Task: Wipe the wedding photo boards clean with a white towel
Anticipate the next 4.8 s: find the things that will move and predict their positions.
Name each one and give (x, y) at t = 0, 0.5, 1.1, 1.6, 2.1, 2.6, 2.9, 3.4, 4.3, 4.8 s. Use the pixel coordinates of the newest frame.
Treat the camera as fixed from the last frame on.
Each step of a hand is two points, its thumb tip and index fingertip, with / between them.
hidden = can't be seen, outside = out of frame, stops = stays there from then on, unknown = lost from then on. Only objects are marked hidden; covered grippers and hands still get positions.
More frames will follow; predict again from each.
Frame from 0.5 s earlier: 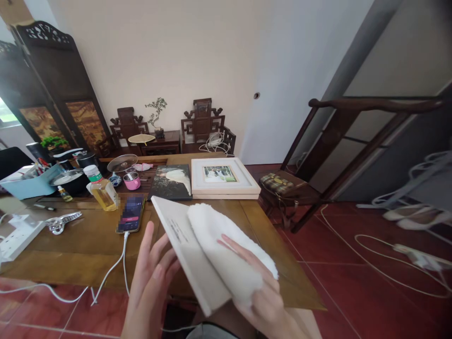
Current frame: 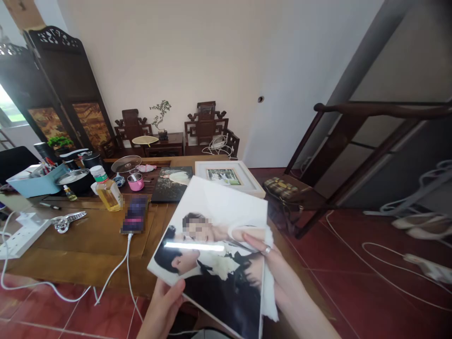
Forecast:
white towel: (269, 273) (277, 223) (255, 249) stops
white wedding photo board with couple close-up: (212, 252) (185, 245) (166, 207) (165, 180) (168, 182) (169, 183) (169, 182) (169, 180) (172, 186) (175, 188)
dark wedding photo board with bride in gown: (172, 183) (172, 183) (172, 183) (166, 192) (163, 198) (164, 199) (163, 198) (162, 196) (163, 253) (175, 268)
left hand: (183, 277)/(184, 257) (154, 268)/(147, 241) (160, 229)/(148, 214) (170, 205)/(168, 199) (165, 197)/(165, 196) (159, 198)/(159, 198) (157, 198)/(156, 198) (158, 195)/(152, 193) (139, 284)/(129, 269) (155, 318)/(138, 297)
right hand: (242, 232)/(236, 230) (264, 251)/(271, 263) (196, 246)/(179, 219) (179, 191)/(162, 182) (183, 192)/(167, 183) (185, 192)/(168, 184) (184, 192)/(168, 183) (183, 188)/(168, 179) (183, 192)/(167, 186) (175, 206)/(171, 192)

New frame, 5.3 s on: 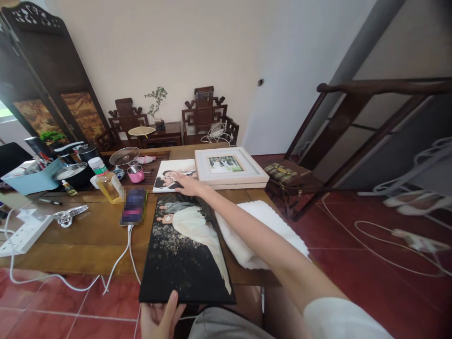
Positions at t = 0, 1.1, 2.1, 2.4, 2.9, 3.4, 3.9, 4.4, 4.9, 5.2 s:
white towel: (263, 231) (283, 228) (254, 210) (252, 207) (256, 212) (269, 245) (250, 208) (257, 215) (255, 229) (255, 225)
dark wedding photo board with bride in gown: (185, 245) (208, 250) (216, 225) stops
left hand: (176, 290)/(152, 274) (163, 252)/(165, 232) (187, 217)/(182, 205) (184, 217)/(175, 206) (188, 222)/(182, 206) (192, 225)/(194, 213) (195, 228)/(193, 213) (201, 234)/(193, 212) (200, 233)/(191, 210) (192, 225)/(189, 208)
right hand: (178, 189)/(172, 176) (302, 251)/(291, 239) (255, 229)/(236, 221) (253, 231)/(234, 226) (262, 238)/(241, 232) (287, 281)/(263, 281) (255, 233)/(233, 227) (269, 244)/(245, 238) (268, 262)/(241, 256) (268, 257)/(244, 251)

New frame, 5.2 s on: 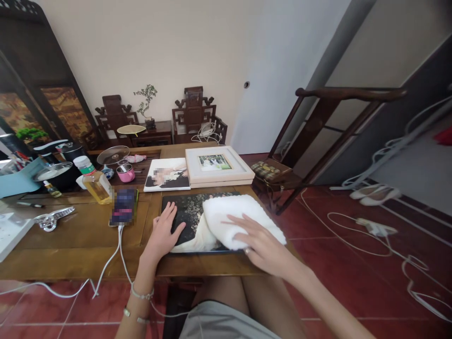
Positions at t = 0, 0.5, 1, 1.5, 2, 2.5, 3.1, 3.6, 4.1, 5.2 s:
white towel: (241, 219) (238, 220) (236, 201) (252, 235) (235, 201) (254, 240) (233, 202) (247, 230) (237, 212) (233, 237)
right hand: (253, 248)/(231, 244) (251, 251)/(229, 248) (242, 221)/(225, 217) (271, 270)/(248, 268) (243, 220)/(224, 216) (272, 276)/(249, 275) (237, 222)/(221, 217) (260, 261)/(240, 259) (238, 235)/(221, 230) (244, 270)/(222, 268)

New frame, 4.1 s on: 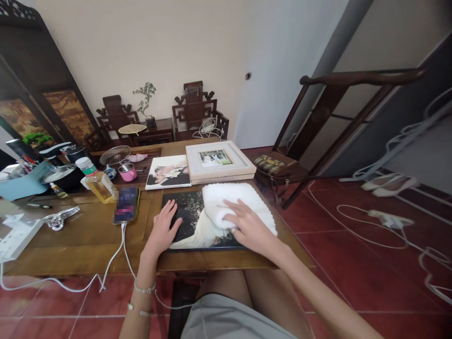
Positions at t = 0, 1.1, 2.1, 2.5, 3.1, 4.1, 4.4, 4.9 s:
white towel: (237, 207) (233, 232) (241, 208) (243, 202) (222, 235) (213, 222) (222, 221) (210, 221)
right hand: (239, 230)/(222, 225) (244, 264)/(222, 262) (239, 227)/(223, 222) (238, 219)/(224, 211) (224, 270)/(207, 268) (209, 252)/(194, 248) (226, 248)/(208, 246) (207, 251)/(192, 247)

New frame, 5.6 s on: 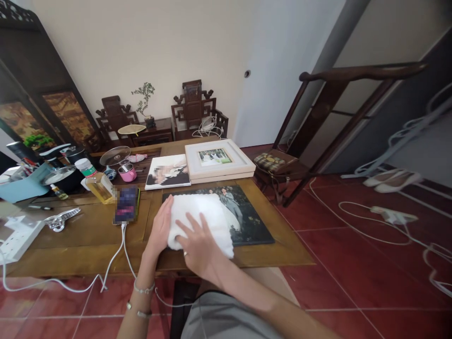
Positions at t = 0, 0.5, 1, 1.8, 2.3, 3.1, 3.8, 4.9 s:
white towel: (201, 221) (256, 227) (258, 224) (246, 204) (230, 201) (231, 191) (240, 200) (233, 191)
left hand: (169, 209)/(174, 197) (181, 217)/(182, 204) (183, 218)/(181, 205) (183, 218)/(184, 207) (185, 221)/(184, 205) (182, 218)/(181, 204) (177, 214)/(178, 203) (176, 215)/(178, 202)
right hand: (189, 250)/(178, 243) (257, 258)/(241, 258) (259, 249)/(242, 246) (255, 225)/(243, 229) (227, 216)/(214, 215) (230, 202)/(220, 203) (235, 220)/(231, 221) (230, 205)/(228, 207)

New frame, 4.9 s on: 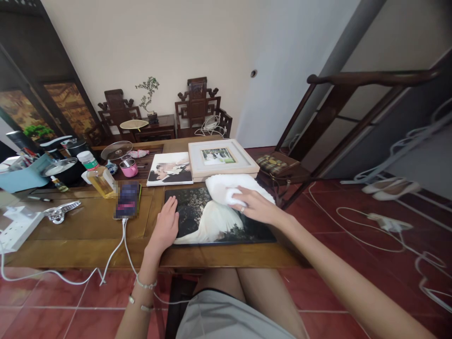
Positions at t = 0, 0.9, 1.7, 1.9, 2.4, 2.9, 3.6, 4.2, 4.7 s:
white towel: (237, 190) (237, 189) (227, 191) (233, 202) (231, 214) (225, 212) (212, 192) (218, 214) (211, 211)
right hand: (233, 204)/(231, 207) (232, 202)/(235, 206) (221, 203)/(219, 205) (226, 218)/(222, 220) (227, 234)/(226, 237) (218, 235)/(213, 236) (200, 205)/(199, 206) (209, 236)/(205, 235) (201, 231)/(196, 231)

